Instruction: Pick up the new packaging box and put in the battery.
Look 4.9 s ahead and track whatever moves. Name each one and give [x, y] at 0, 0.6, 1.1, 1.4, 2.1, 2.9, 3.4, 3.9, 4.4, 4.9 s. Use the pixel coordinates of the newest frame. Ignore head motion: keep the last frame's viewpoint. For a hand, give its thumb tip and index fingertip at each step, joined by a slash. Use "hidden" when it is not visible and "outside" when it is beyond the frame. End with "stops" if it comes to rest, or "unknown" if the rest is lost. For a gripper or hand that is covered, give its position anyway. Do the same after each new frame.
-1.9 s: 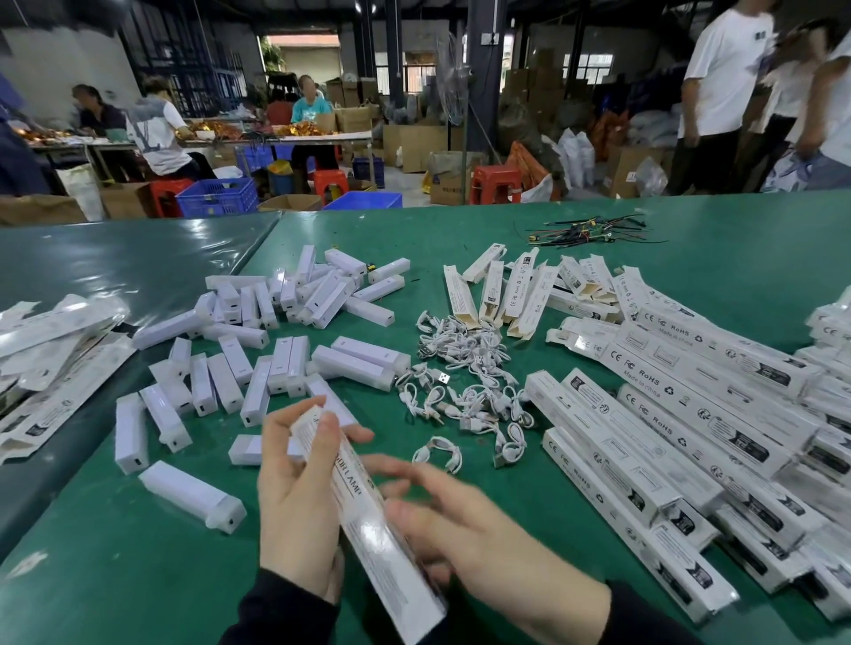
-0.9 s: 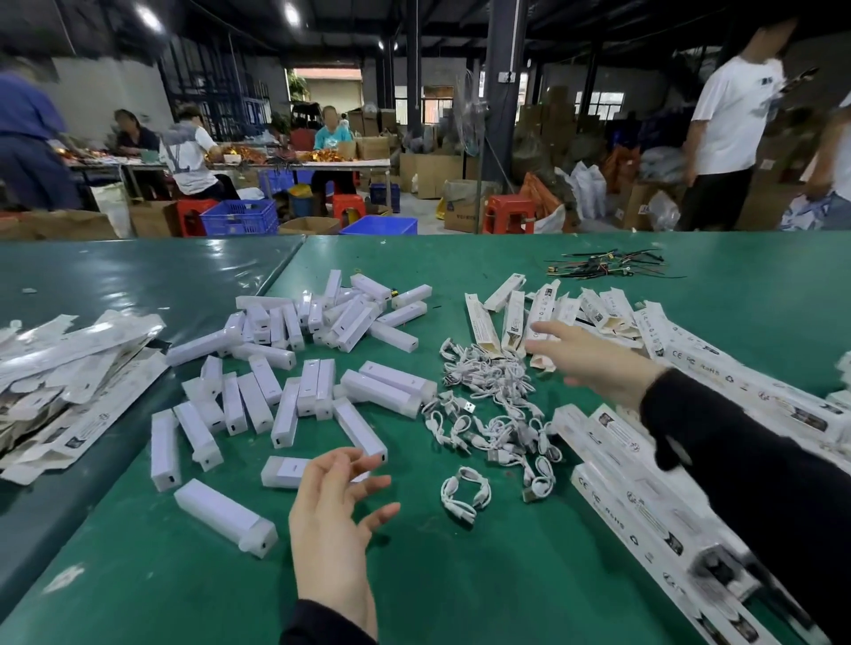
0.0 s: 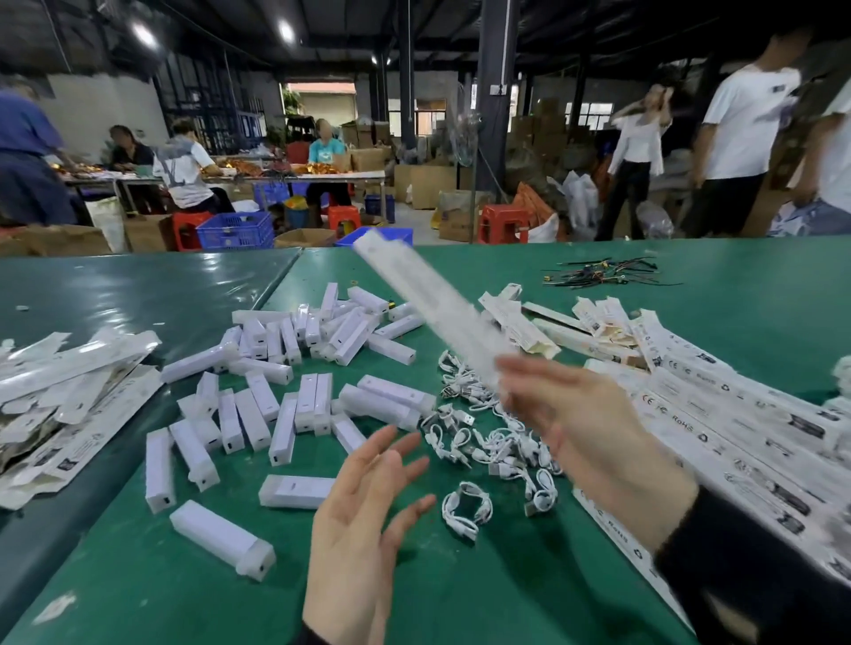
long white packaging box: [439, 306] [379, 482] [496, 555] [495, 566] [489, 564] [510, 594] [503, 610] [501, 615] [454, 623] [379, 510]
left hand: [396, 463]/[401, 429] [405, 490]/[414, 444] [555, 603]/[544, 553] [494, 517]/[514, 540] [498, 517]/[532, 515] [536, 579]/[512, 494] [539, 564]/[520, 541] [536, 578]/[498, 514] [504, 544]/[488, 510] [357, 450]/[386, 449]
right hand: [503, 395]/[495, 372] [449, 619]/[464, 595] [491, 523]/[494, 488] [507, 509]/[487, 471] [504, 505]/[501, 434] [497, 524]/[498, 497] [521, 474]/[488, 499] [503, 505]/[488, 504] [489, 529]/[481, 519] [427, 608]/[442, 569]

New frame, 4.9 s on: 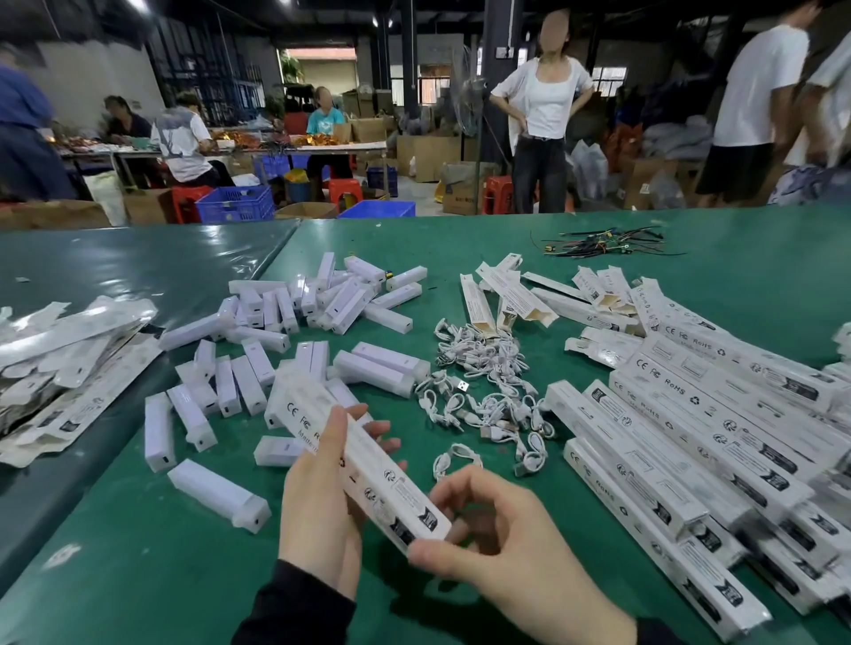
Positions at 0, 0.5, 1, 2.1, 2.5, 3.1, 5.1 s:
long white packaging box: [363, 465] [356, 489] [368, 498] [462, 524] [464, 535] [441, 539] [428, 539]
white rectangular battery lamp: [282, 452] [282, 452] [434, 417] [551, 367] [561, 388] [547, 403] hidden
left hand: [343, 409]/[374, 410] [338, 418]/[390, 408] [396, 433]/[389, 432] [499, 505]/[485, 435] [506, 542]/[504, 454] [487, 539]/[497, 454] [467, 496]/[492, 433]
right hand: [407, 555]/[424, 521] [335, 456]/[333, 420] [447, 441]/[423, 420] [595, 365]/[586, 327] [591, 367]/[590, 327] [562, 381]/[550, 343] [486, 464]/[493, 466]

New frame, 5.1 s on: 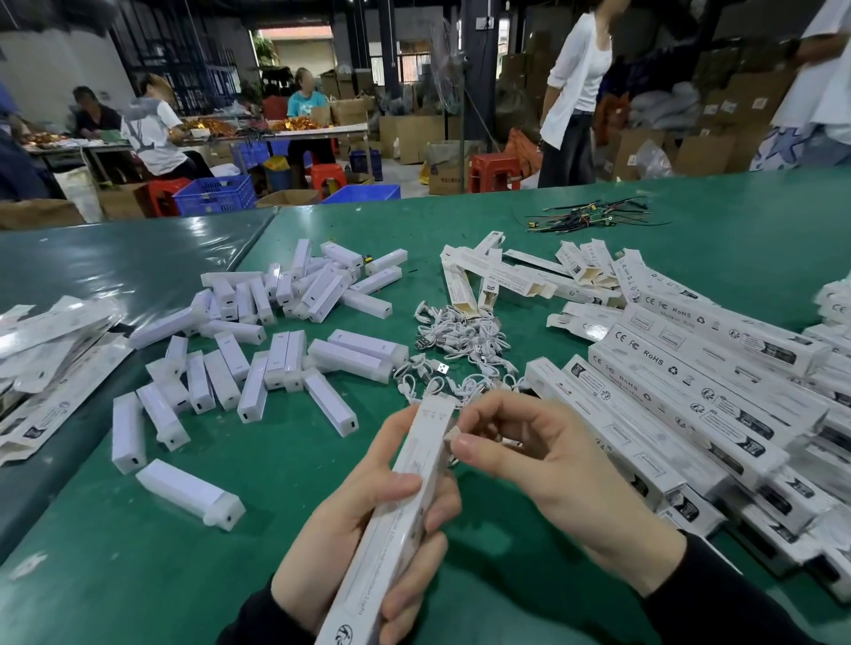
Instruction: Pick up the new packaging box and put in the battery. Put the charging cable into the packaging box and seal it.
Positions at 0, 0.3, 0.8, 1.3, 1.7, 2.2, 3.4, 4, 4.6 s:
long white packaging box: [392, 529] [400, 536] [391, 522] [377, 526] [379, 530] [384, 528] [435, 536] stops
coiled white charging cable: hidden hidden [431, 466] [447, 425] [424, 480] [454, 441] [499, 415] [509, 396] [483, 426]
left hand: [431, 483]/[457, 416] [452, 486]/[465, 435] [394, 444]/[447, 435] [387, 428]/[413, 451] [429, 468]/[427, 460] [434, 463]/[442, 454] [478, 513]/[481, 502] [477, 508]/[501, 482] [487, 526]/[476, 521]
right hand: [453, 449]/[460, 451] [450, 446]/[453, 447] [437, 482]/[422, 438] [452, 438]/[455, 437] [431, 505]/[426, 456] [462, 431]/[449, 415] [504, 403]/[496, 398] [528, 380]/[510, 373] [486, 418]/[478, 420]

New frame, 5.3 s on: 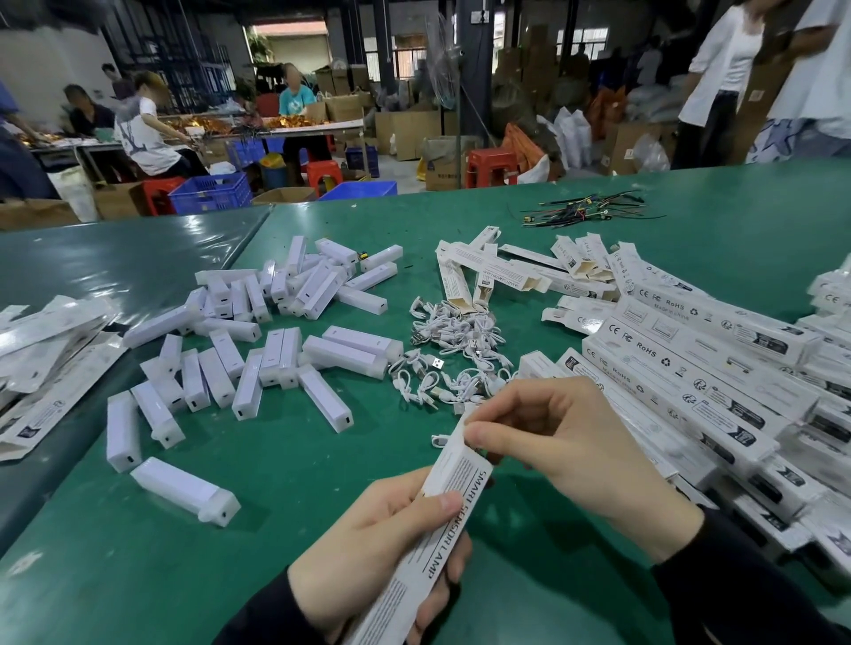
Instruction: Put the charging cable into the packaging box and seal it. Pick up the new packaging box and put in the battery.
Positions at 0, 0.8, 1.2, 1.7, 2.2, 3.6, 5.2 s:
long white packaging box: [423, 539] [427, 523] [426, 528] [433, 541] [429, 537] [508, 337] [643, 333]
left hand: [472, 504]/[489, 490] [452, 465]/[441, 415] [470, 482]/[451, 418] [469, 485]/[467, 439] [457, 477]/[441, 425] [368, 411]/[375, 404] [325, 425]/[337, 413]
right hand: [466, 436]/[472, 438] [448, 440]/[442, 435] [444, 452]/[459, 391] [455, 446]/[446, 428] [450, 427]/[429, 425] [597, 320]/[595, 296] [495, 280]/[516, 238]

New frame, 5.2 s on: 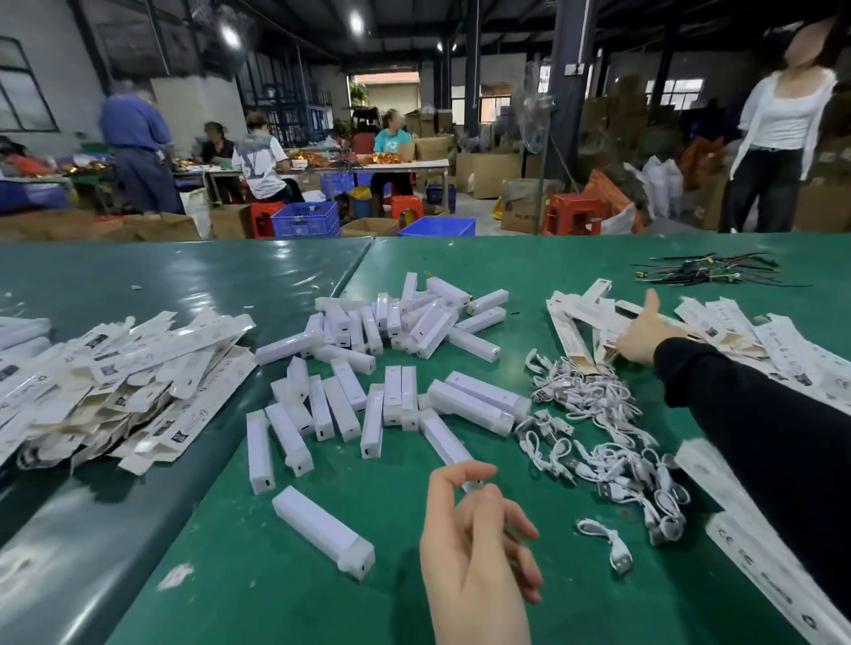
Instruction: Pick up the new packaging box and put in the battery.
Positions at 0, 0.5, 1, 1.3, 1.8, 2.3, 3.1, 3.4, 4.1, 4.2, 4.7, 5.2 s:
long white packaging box: [601, 317] [534, 310] [566, 575] [630, 596] [655, 628] outside outside outside outside outside [452, 526] [475, 546]
left hand: [484, 492]/[501, 482] [487, 466]/[493, 442] [596, 534]/[534, 461] [660, 594]/[601, 469] [623, 557]/[615, 471] [659, 596]/[641, 562] [637, 593]/[578, 519] [639, 606]/[579, 522] [631, 596]/[571, 470] [624, 566]/[571, 477] [413, 453]/[433, 445] [457, 467]/[487, 452]
right hand: [623, 342]/[649, 299] [535, 328]/[526, 333] [571, 525]/[570, 550] [588, 516]/[606, 461] [617, 503]/[606, 478] [612, 493]/[605, 502] [612, 517]/[583, 513] [604, 529]/[577, 530] [608, 526]/[574, 523] [612, 536]/[576, 534] [516, 561]/[534, 571] [469, 458]/[458, 409]

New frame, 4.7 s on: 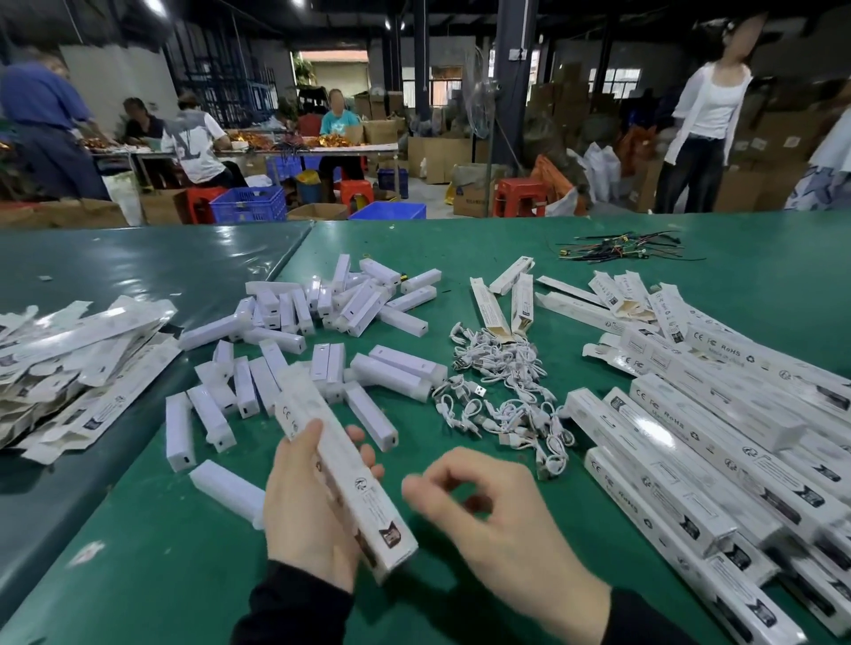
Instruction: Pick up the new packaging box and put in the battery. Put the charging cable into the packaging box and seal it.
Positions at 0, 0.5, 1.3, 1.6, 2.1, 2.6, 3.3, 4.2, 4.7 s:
long white packaging box: [346, 472] [361, 483] [435, 545] [449, 541] [452, 545] [419, 539] [400, 551] [419, 548] [467, 562]
white rectangular battery lamp: [371, 415] [384, 415] [564, 392] [529, 375] [526, 400] hidden hidden hidden hidden
coiled white charging cable: [508, 482] [508, 482] [508, 482] [508, 482] [508, 482] [508, 482] [461, 511] hidden hidden
left hand: [320, 416]/[343, 409] [358, 424]/[385, 409] [476, 519]/[503, 447] [499, 542]/[496, 439] [493, 562]/[489, 448] [475, 510]/[450, 426] [464, 512]/[426, 478] [439, 449]/[441, 464] [489, 468]/[478, 429]
right hand: [396, 494]/[418, 504] [387, 422]/[377, 379] [564, 349]/[527, 371] [547, 367]/[557, 358] [525, 387]/[545, 354] [511, 414]/[508, 428] [459, 484]/[455, 474] [512, 418]/[509, 391] [495, 426]/[500, 408]

